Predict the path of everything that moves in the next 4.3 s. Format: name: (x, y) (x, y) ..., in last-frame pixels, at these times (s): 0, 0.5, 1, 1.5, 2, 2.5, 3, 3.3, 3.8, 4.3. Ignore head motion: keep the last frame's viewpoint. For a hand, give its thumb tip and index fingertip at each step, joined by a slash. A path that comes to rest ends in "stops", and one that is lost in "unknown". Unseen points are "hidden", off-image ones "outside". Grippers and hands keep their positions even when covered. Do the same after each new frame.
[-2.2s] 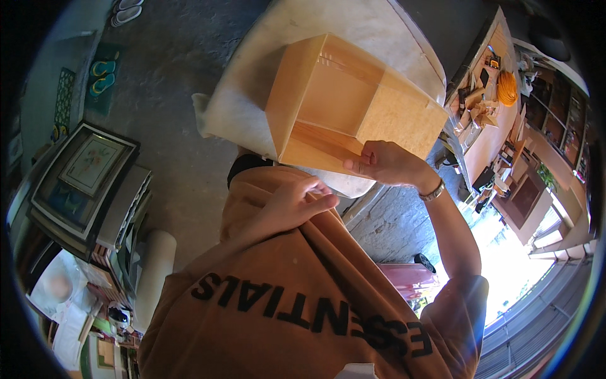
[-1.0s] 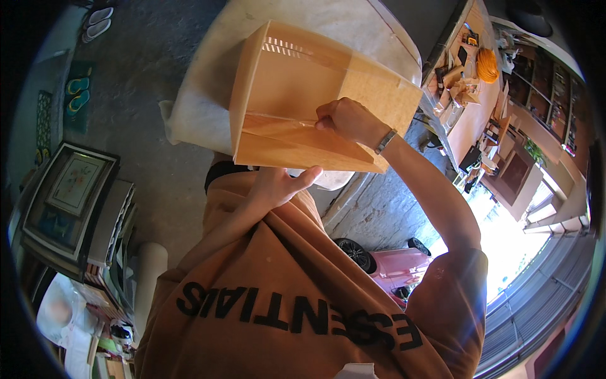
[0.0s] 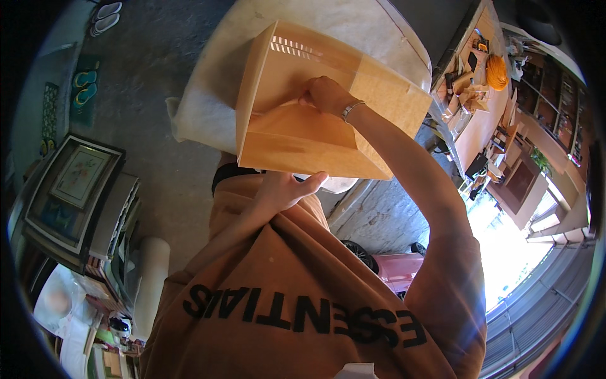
crumpled brown protective paper: (298, 123) (287, 125) (286, 128) (288, 126) (290, 119) (286, 105) (278, 106) (276, 112) (278, 108) (283, 105)
right hand: (305, 98)/(308, 100) (301, 125)/(310, 119) (301, 136)/(303, 129) (299, 127)/(302, 119) (299, 115)/(301, 107) (301, 98)/(300, 92) (292, 121)/(293, 117) (289, 122)/(290, 118) (291, 114)/(290, 110) (291, 109)/(293, 103)

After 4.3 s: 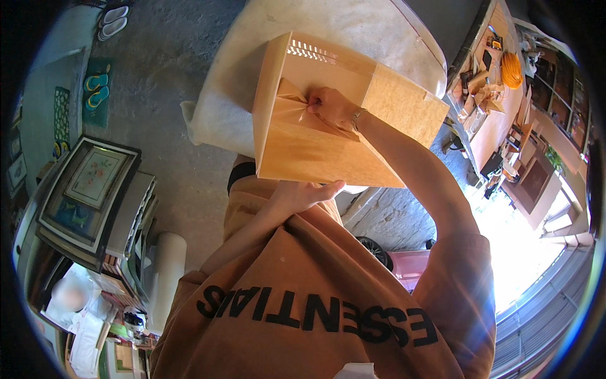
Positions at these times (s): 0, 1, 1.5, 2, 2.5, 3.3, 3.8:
crumpled brown protective paper: (299, 108) (311, 105) (322, 113) (336, 125) (347, 130) (321, 98) (307, 105)
left hand: (341, 187)/(335, 166) (341, 185)/(338, 166) (340, 178)/(336, 160) (336, 178)/(334, 157) (337, 176)/(334, 155) (343, 174)/(340, 156) (343, 175)/(340, 158)
right hand: (308, 111)/(309, 106) (316, 93)/(310, 110) (325, 116)/(337, 112) (346, 127)/(354, 132) (363, 141)/(367, 141) (354, 125)/(352, 114) (342, 117)/(345, 118)

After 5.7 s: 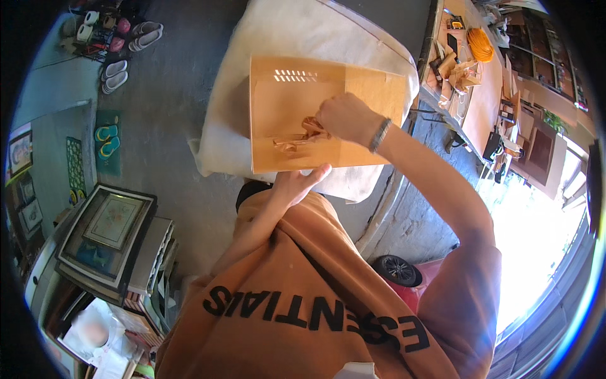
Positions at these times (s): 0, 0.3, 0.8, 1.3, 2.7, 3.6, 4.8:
paper-covered acrylic box: (324, 115) (324, 108) (324, 108) (324, 108) (324, 108) (309, 107) (312, 107)
crumpled brown protective paper: (305, 135) (374, 120) (409, 254) (452, 189) hidden hidden hidden
left hand: (327, 171)/(323, 159) (341, 221)/(331, 173) (431, 199)/(436, 208) (453, 180)/(447, 154) (242, 121)/(232, 107) (259, 124)/(252, 113) (257, 122)/(249, 113)
right hand: (323, 123)/(327, 121) (399, 166)/(407, 159) (420, 279)/(420, 226) (439, 210)/(466, 182) (422, 143)/(419, 143) (272, 93)/(259, 86) (262, 93)/(255, 86)

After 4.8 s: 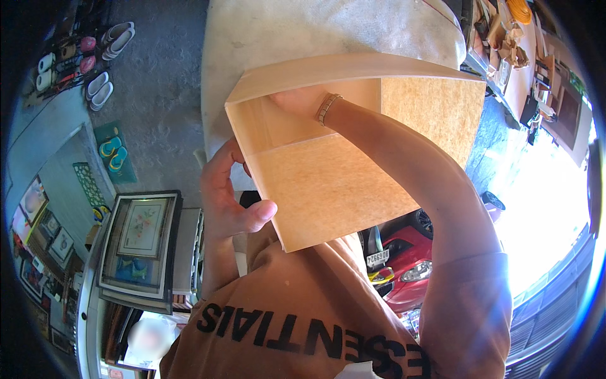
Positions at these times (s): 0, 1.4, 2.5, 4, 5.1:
paper-covered acrylic box: (350, 142) (357, 144) (364, 150) stops
folded brown protective paper sheet: hidden (329, 104) (288, 98) (315, 95) (313, 92)
left hand: (275, 204)/(257, 164) (277, 200)/(255, 152) (238, 143)/(228, 96) (245, 140)/(237, 94) (250, 138)/(232, 90)
right hand: (269, 92)/(258, 82) (269, 84)/(277, 93) (293, 102)/(297, 109) (266, 122)/(287, 137) (314, 127)/(313, 127)

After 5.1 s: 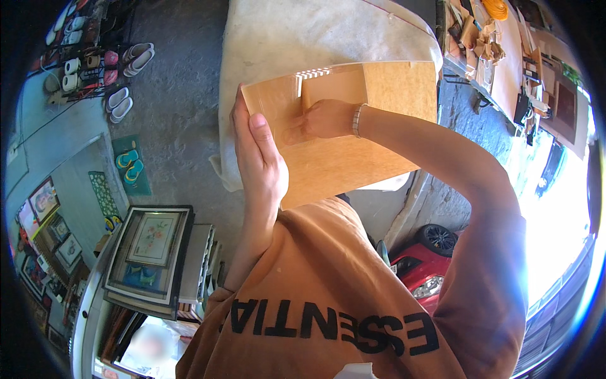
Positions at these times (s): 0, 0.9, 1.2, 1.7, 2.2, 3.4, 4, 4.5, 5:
paper-covered acrylic box: (341, 129) (345, 119) (347, 118) (352, 110) (353, 154) (346, 148) (343, 144) (339, 142) (336, 137)
folded brown protective paper sheet: (309, 100) (330, 95) (340, 105) (348, 111) (346, 135) (298, 124) (311, 139) (318, 162) (543, 155)
left hand: (256, 115)/(246, 89) (256, 117)/(246, 88) (194, 54)/(224, 37) (304, 59)/(329, 78) (364, 250)/(365, 208) (257, 139)/(248, 106) (254, 139)/(245, 108) (253, 139)/(250, 109) (240, 141)/(237, 110)
right hand: (311, 130)/(311, 132) (352, 117)/(343, 114) (435, 145)/(420, 148) (437, 144)/(395, 122) (320, 87)/(334, 90) (309, 141)/(302, 136) (337, 153)/(316, 153) (367, 157)/(339, 152) (536, 169)/(540, 167)

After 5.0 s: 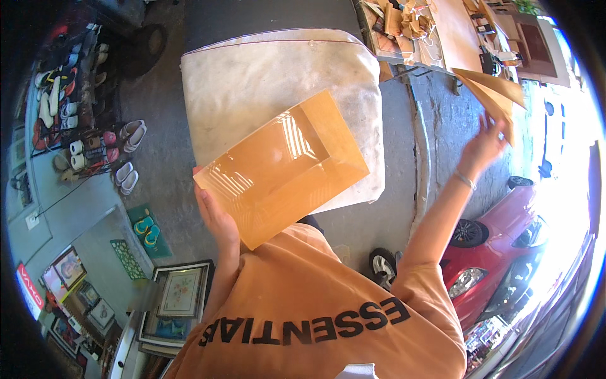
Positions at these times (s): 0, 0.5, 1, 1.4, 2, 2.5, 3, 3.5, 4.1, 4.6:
paper-covered acrylic box: (282, 169) (279, 179) (277, 185) (287, 160) (266, 138) (282, 160) (281, 162) (283, 158) (268, 168) (281, 142)
folded brown protective paper sheet: (494, 97) (416, 13) (407, 8) stops
left hand: (200, 191)/(199, 169) (185, 204)/(198, 181) unknown
right hand: (500, 117)/(505, 113) (411, 23)/(417, 10) (346, 109)/(332, 122) (365, 123)/(352, 112) (361, 151)/(343, 140) (360, 172)/(348, 164) (365, 159)/(352, 148) (355, 148)/(342, 144) (323, 229)/(332, 192) (270, 254)/(237, 241)

